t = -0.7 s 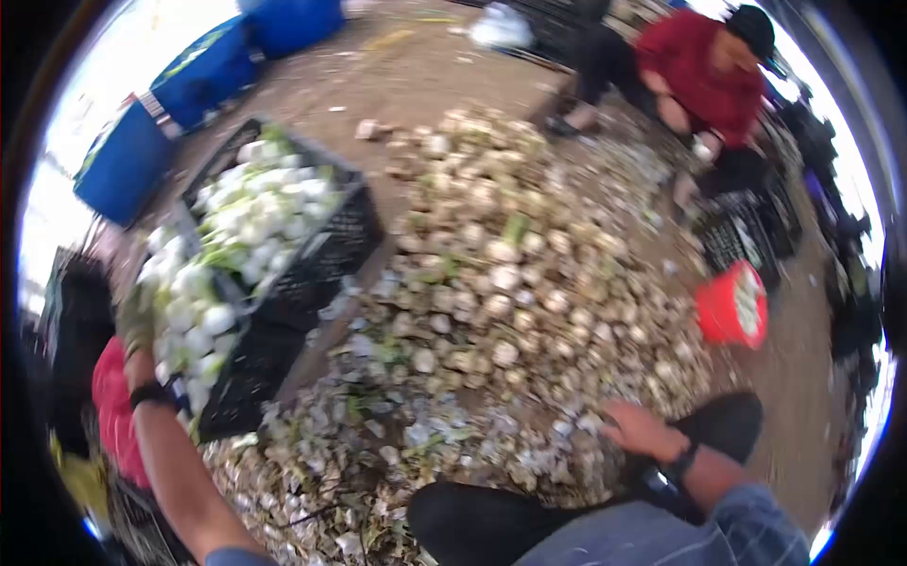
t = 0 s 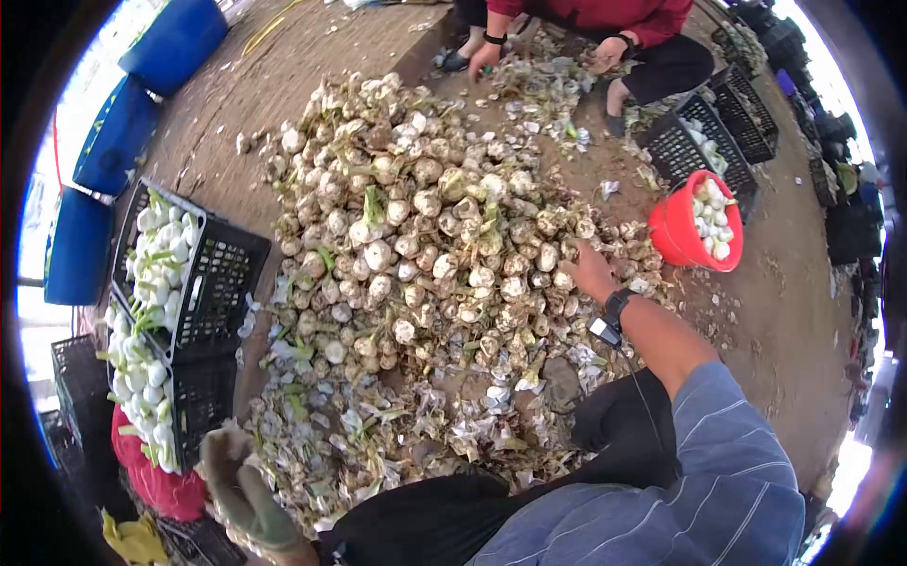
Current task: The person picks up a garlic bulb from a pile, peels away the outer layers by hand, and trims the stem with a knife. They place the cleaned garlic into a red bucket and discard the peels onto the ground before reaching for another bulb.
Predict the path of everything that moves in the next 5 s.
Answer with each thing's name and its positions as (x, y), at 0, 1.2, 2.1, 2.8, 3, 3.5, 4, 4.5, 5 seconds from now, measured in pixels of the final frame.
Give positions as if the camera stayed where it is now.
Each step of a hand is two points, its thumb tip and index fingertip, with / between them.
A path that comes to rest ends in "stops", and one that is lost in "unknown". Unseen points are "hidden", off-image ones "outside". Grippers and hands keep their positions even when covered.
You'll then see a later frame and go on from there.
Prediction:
garlic bulb with green stem: (570, 250) (525, 535) (522, 546) (511, 541) (525, 538) (528, 532) (517, 545) (527, 543) (526, 538)
left hand: (239, 471)/(209, 439) (541, 544)/(501, 539) (505, 554)/(523, 516) (495, 558)/(512, 518) (516, 532)/(525, 510) (522, 528)/(531, 520) (505, 556)/(512, 517) (505, 533)/(521, 516) (501, 529)/(519, 511)
right hand: (569, 261)/(577, 239) (542, 519)/(527, 506) (559, 537)/(546, 541) (560, 514)/(548, 494) (546, 549)/(539, 538) (550, 529)/(548, 527) (574, 530)/(558, 529) (544, 541)/(538, 526) (540, 538)/(535, 525)

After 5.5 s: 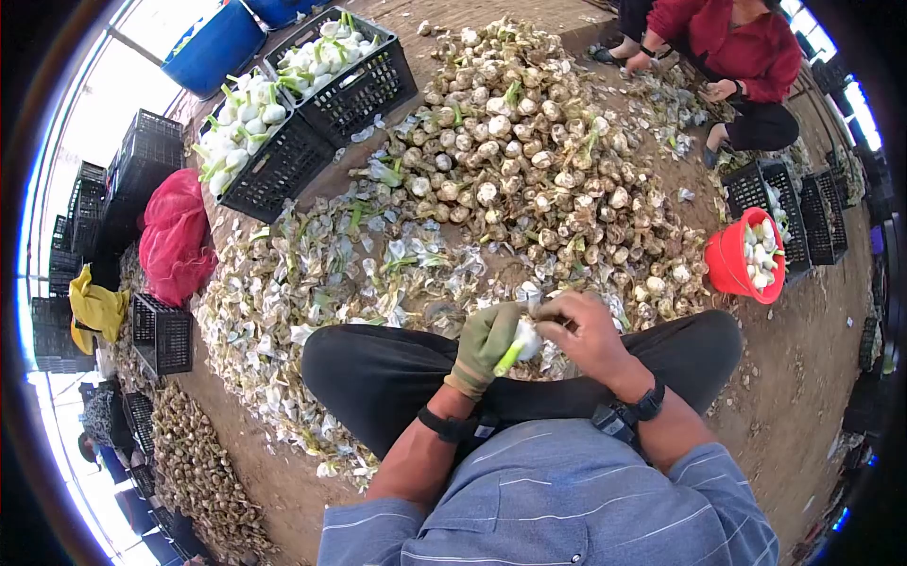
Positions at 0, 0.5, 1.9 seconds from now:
left hand: (511, 311)/(525, 316) (507, 312)/(521, 298) (506, 311)/(522, 289)

